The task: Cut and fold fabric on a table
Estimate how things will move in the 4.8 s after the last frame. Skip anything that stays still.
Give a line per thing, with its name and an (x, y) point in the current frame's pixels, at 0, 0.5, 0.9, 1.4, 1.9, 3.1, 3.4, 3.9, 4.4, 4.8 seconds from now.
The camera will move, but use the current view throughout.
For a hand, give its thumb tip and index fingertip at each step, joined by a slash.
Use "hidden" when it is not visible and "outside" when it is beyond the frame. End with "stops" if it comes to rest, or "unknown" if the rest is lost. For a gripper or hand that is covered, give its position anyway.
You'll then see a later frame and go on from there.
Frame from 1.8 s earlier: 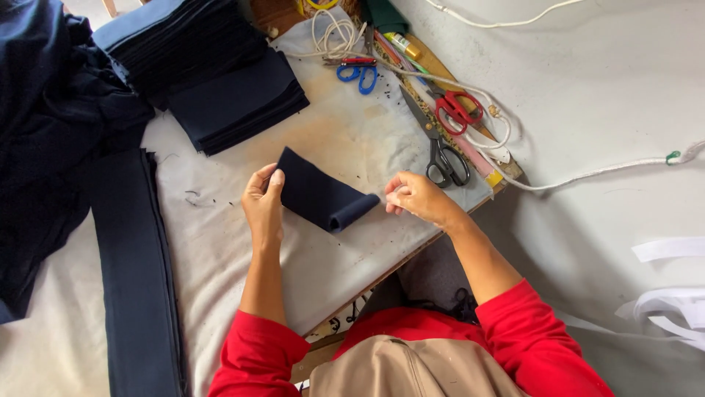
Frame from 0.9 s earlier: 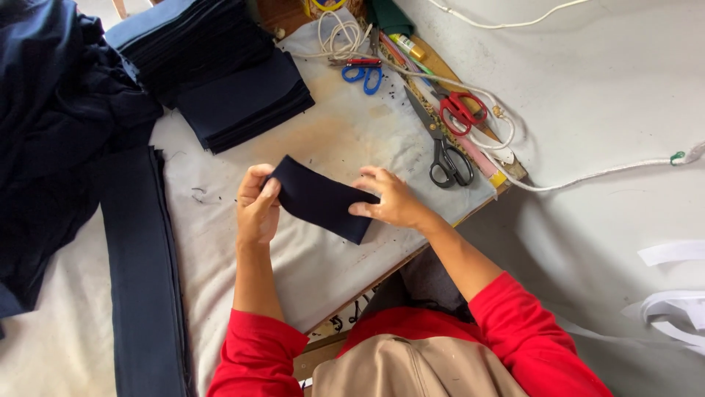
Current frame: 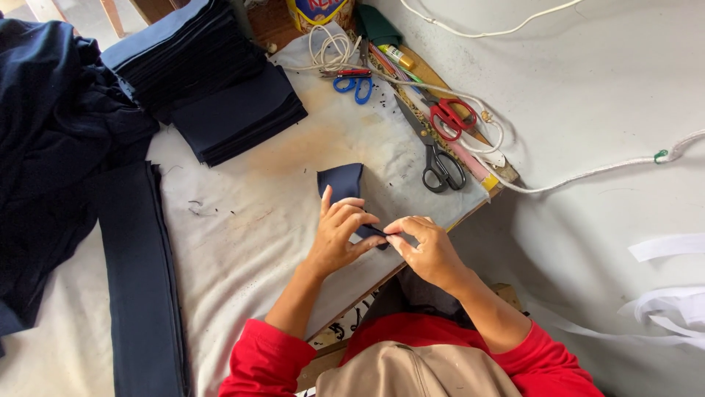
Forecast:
small folded navy fabric piece: (344, 193) (349, 224) (348, 227) (348, 227) (348, 226) (348, 232) (348, 229) (298, 131) (252, 101) (236, 105)
large black tailor's scissors: (431, 146) (428, 143) (456, 195) (418, 257) (418, 259) (439, 168) (430, 160) stops
left hand: (386, 237)/(376, 220) (368, 222)/(366, 213) (373, 235)/(371, 223) (374, 235)/(374, 228) (377, 237)/(376, 232) (363, 223)/(362, 217) (355, 214)/(354, 206) (310, 187)/(314, 176) (318, 185)/(323, 175) (322, 186)/(320, 172)
right hand: (389, 236)/(387, 235) (439, 184)/(449, 169) (472, 234)/(478, 219) (414, 306)/(434, 278) (415, 302)/(435, 278) (443, 204)/(457, 202) (408, 207)/(414, 181) (289, 102)/(302, 116) (275, 59)/(278, 60) (258, 173)/(251, 172)

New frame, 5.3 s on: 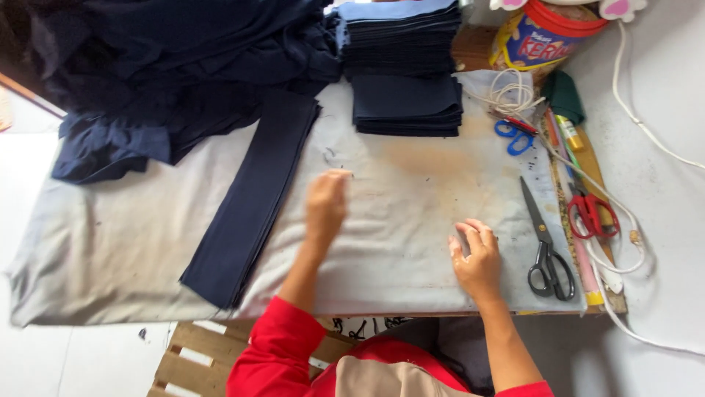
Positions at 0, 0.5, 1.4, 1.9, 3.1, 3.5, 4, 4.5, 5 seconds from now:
large black tailor's scissors: (544, 239) (544, 239) (544, 239) (544, 239) (488, 357) (494, 348) (498, 343) (495, 345) (499, 340)
long navy fabric strip: (251, 198) (252, 184) (492, 284) (474, 187) (484, 188) (487, 192) (490, 194) stops
left hand: (339, 186)/(346, 173) (227, 220)/(213, 211) (474, 227)/(472, 257) (447, 230)/(441, 199) (470, 277)/(465, 247) (469, 282)/(466, 246) stops
right hand: (451, 240)/(458, 228) (453, 236)/(456, 232) (434, 302)/(432, 263) (514, 276)/(519, 269) outside (489, 390)/(465, 381) (487, 381)/(467, 376) (472, 373)/(479, 393) (478, 374)/(471, 383)

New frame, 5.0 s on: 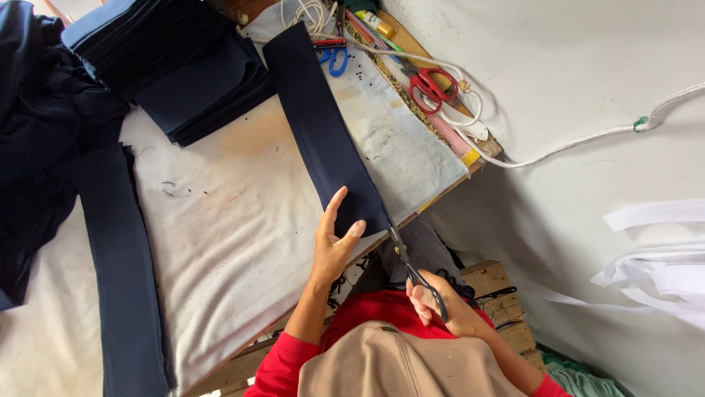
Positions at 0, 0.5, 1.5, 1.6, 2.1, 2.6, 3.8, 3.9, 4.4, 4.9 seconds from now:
large black tailor's scissors: (402, 254) (400, 250) (390, 236) (390, 233) (391, 235) (391, 238) (359, 210) (359, 211) (360, 218) (354, 208)
left hand: (361, 222)/(345, 191) (362, 224)/(348, 192) (360, 223)/(339, 189) (360, 224)/(340, 189) (364, 226)/(344, 189) (343, 198)/(349, 184) (348, 203)/(340, 170) (348, 203)/(339, 170) (341, 198)/(338, 172) (344, 206)/(336, 168)
right hand: (407, 290)/(412, 298) (401, 274)/(411, 286) (397, 261)/(395, 268) (398, 259)/(395, 267) (396, 257)/(398, 273) (395, 264)/(406, 279) (384, 244)/(384, 262) (381, 245)/(385, 264) (378, 252)/(386, 268) (379, 230)/(375, 251)

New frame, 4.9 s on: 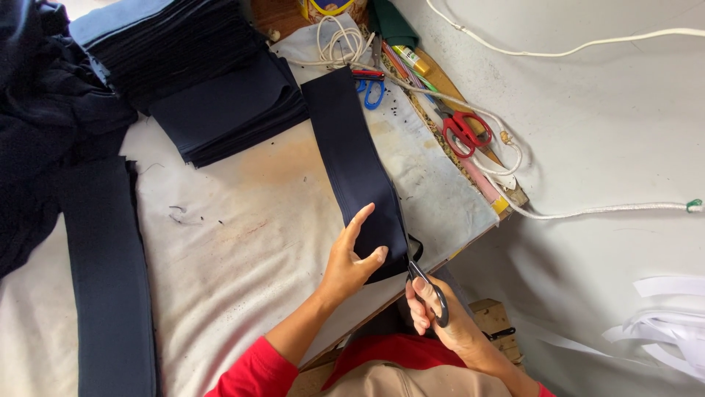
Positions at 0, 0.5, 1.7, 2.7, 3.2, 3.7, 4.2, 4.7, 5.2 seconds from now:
long navy fabric strip: (355, 174) (356, 175) (363, 191) (366, 203) (366, 204) (368, 214) (369, 217) (370, 216) (373, 226)
right hand: (417, 278)/(407, 297) (410, 287)/(414, 308) (418, 290)/(411, 309) (420, 287)/(405, 304) (411, 287)/(413, 310) (423, 295)/(406, 309) (422, 294)/(406, 307) (412, 293)/(414, 314) (420, 293)/(407, 307)

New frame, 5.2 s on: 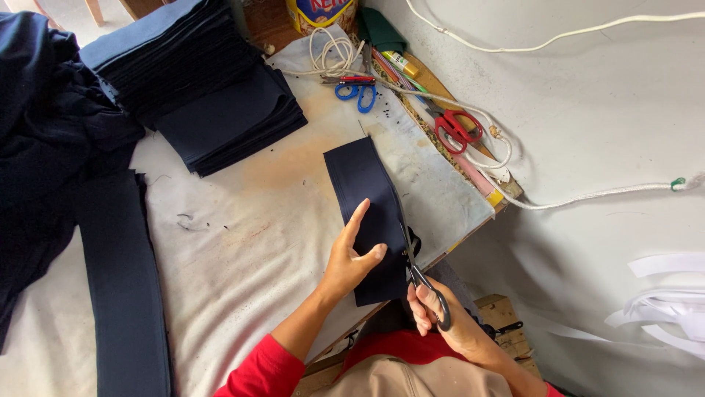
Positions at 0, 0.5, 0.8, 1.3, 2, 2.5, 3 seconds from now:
long navy fabric strip: (370, 223) (370, 223) (371, 222) (376, 233) (378, 233) (378, 232) (382, 244)
right hand: (418, 284)/(407, 300) (410, 281)/(414, 303) (413, 289)/(418, 310) (421, 281)/(408, 298) (414, 284)/(419, 301) (413, 289)/(419, 310) (422, 290)/(413, 306)

